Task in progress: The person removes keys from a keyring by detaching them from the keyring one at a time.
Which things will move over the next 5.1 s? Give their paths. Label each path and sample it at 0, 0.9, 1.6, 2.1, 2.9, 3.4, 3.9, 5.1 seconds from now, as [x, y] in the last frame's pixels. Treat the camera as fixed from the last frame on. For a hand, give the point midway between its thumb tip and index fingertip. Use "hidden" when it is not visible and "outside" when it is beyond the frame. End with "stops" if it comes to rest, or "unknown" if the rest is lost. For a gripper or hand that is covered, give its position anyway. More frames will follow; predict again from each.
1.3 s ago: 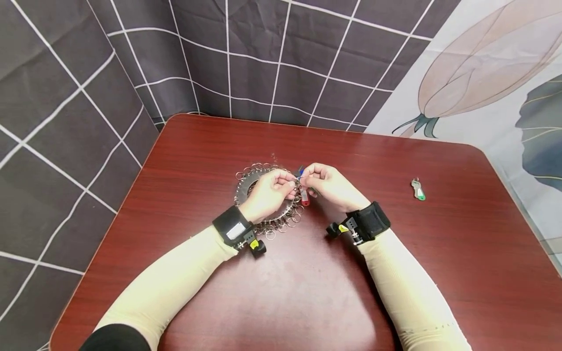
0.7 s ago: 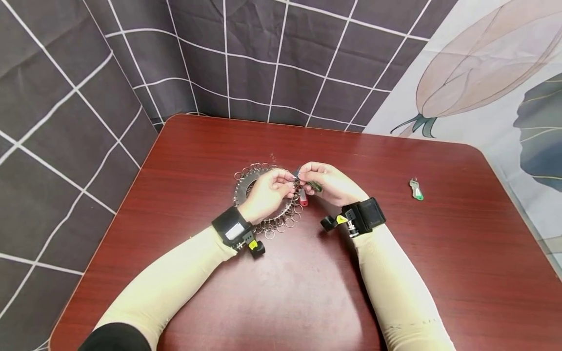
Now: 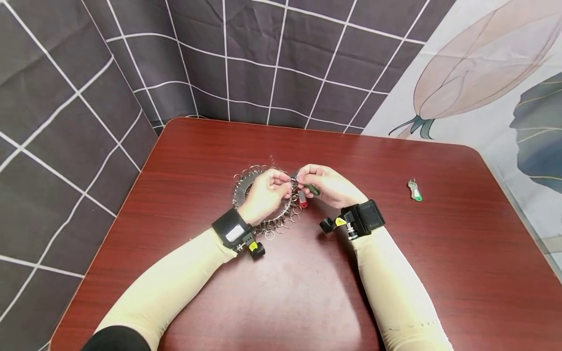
key with green tag: [312, 189] [311, 197] stops
right hand: [301, 181] [304, 188] [308, 190] [308, 188] [307, 190] [306, 192] [305, 194] [306, 188]

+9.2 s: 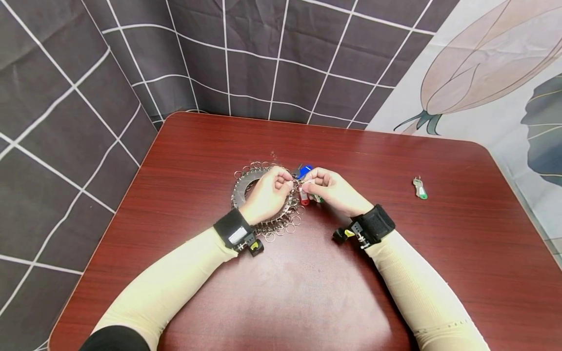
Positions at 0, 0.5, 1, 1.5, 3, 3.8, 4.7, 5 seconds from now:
key with green tag: [315, 198] [315, 198] [315, 196] [315, 196] [331, 191] [393, 188] [400, 194] [399, 188]
right hand: [306, 187] [307, 187] [307, 185] [308, 185] [326, 178] [395, 178] [398, 184] [397, 175]

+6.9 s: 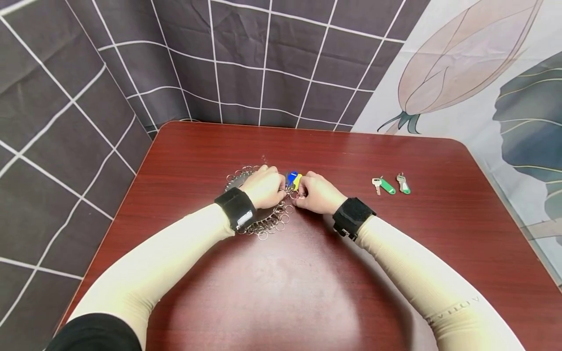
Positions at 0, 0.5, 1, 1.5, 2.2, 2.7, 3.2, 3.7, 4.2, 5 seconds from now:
left hand: [286, 194] [285, 189] [283, 187] [287, 186] [292, 192] [292, 185] [291, 178] stops
right hand: [304, 199] [304, 184] [306, 185] [306, 186] [306, 187] [305, 183] [300, 188] [300, 183] [295, 186] [295, 182]

